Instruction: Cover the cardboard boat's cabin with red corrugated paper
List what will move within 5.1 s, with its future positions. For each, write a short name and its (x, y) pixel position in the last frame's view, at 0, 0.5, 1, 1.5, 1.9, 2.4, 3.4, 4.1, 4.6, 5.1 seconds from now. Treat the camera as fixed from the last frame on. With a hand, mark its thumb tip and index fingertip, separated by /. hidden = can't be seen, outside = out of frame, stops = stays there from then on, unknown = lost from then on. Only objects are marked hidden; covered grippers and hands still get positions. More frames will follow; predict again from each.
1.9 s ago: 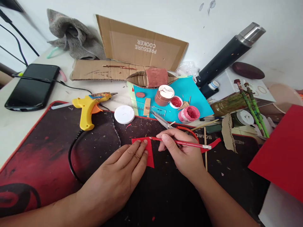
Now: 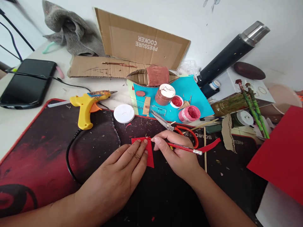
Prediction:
red pencil: (176, 146) (178, 147) (182, 149) (188, 150) (182, 151) (177, 151) (162, 151) stops
red paper scrap with white back: (144, 153) (144, 153) (144, 153) (144, 149) (144, 149) (141, 151) (137, 156) (140, 161) (142, 159) (142, 157)
curved red paper cutout: (141, 144) (141, 144) (141, 144) (134, 139) (128, 134) (120, 127) (137, 154) (143, 147) (143, 150) (144, 150)
left hand: (137, 170)/(149, 153) (137, 169)/(148, 154) (141, 174)/(151, 154) (137, 148)/(131, 143) (142, 149)/(130, 139) (119, 128)/(112, 130) (129, 163)/(133, 160) (128, 161)/(140, 152) (141, 172)/(143, 152) (142, 174)/(145, 156)
right hand: (155, 136)/(154, 147) (158, 137)/(158, 149) (162, 139)/(157, 144) (168, 140)/(160, 142) (161, 150)/(157, 145) (157, 147)/(153, 148) (148, 157)/(147, 146) (148, 154)/(147, 141) (150, 151)/(148, 140) (150, 149)/(149, 140)

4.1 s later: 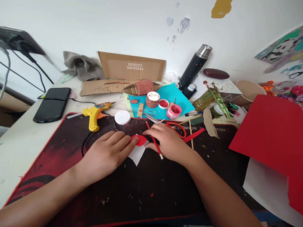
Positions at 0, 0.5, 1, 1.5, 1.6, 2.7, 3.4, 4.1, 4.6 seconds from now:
left hand: (127, 148)/(136, 142) (138, 157)/(139, 144) (139, 158)/(141, 147) (138, 158)/(143, 149) (138, 158)/(143, 149) (135, 160)/(142, 150) (136, 160)/(142, 150) (136, 159)/(144, 148) (138, 160)/(145, 147)
right hand: (144, 146)/(141, 136) (145, 143)/(142, 135) (144, 141)/(143, 134) (143, 143)/(142, 134) (143, 143)/(142, 134) (148, 139)/(143, 134) stops

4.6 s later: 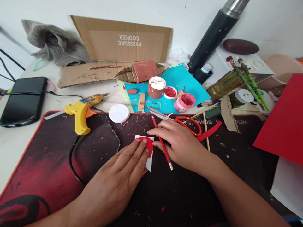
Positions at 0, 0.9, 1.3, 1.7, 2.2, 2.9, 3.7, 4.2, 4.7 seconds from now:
red pencil: (162, 143) (162, 142) (173, 138) (184, 136) (175, 139) (173, 140) (176, 142) (180, 141) (180, 139)
left hand: (143, 170)/(151, 151) (141, 169)/(150, 152) (144, 169)/(149, 152) (147, 167)/(150, 151) stops
right hand: (154, 139)/(147, 134) (154, 138)/(147, 134) (157, 133)/(150, 132) (163, 127)/(158, 140) (154, 133)/(161, 146) (154, 135)/(161, 148) (155, 136)/(166, 148) (156, 136)/(167, 149) (157, 131)/(159, 143)

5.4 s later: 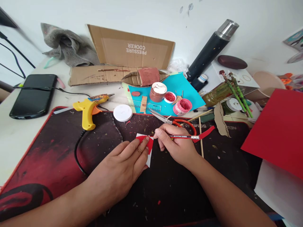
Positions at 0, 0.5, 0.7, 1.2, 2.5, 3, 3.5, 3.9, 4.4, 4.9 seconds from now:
red pencil: (174, 136) (173, 136) (172, 136) (171, 136) (164, 135) (161, 136) (168, 133) (169, 133) (167, 134) (171, 134)
right hand: (155, 129)/(157, 141) (154, 129)/(155, 141) (153, 129)/(155, 141) (151, 130)/(153, 141) (144, 131)/(147, 143) (142, 133)/(145, 144) (149, 126)/(149, 138) (150, 127)/(151, 139) (147, 127)/(150, 140) (150, 127)/(153, 140)

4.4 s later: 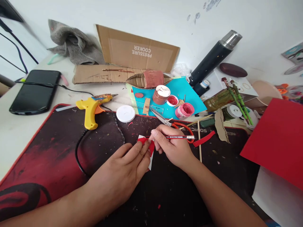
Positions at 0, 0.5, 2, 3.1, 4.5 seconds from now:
red pencil: (170, 137) (174, 137) (183, 170) (181, 171) (181, 173)
left hand: (146, 167)/(150, 153) (146, 168)/(150, 152) (147, 177)/(152, 152) stops
right hand: (151, 129)/(152, 142) (154, 130)/(155, 143) (166, 156)/(162, 166) stops

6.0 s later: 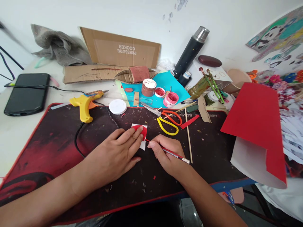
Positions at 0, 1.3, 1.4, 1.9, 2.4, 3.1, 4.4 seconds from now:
red pencil: (168, 151) (169, 146) (169, 146) (169, 144) (170, 144) (174, 146) (155, 155)
left hand: (141, 156)/(144, 136) (142, 155)/(144, 136) (142, 155)/(144, 136) (142, 155)/(144, 136) (142, 155)/(144, 136) (132, 138)/(143, 140) (134, 133)/(141, 138)
right hand: (151, 141)/(149, 151) (154, 136)/(151, 146) (154, 136)/(151, 146) (154, 135)/(152, 144) (154, 135)/(152, 144) (159, 134)/(155, 145) (137, 151)/(135, 154)

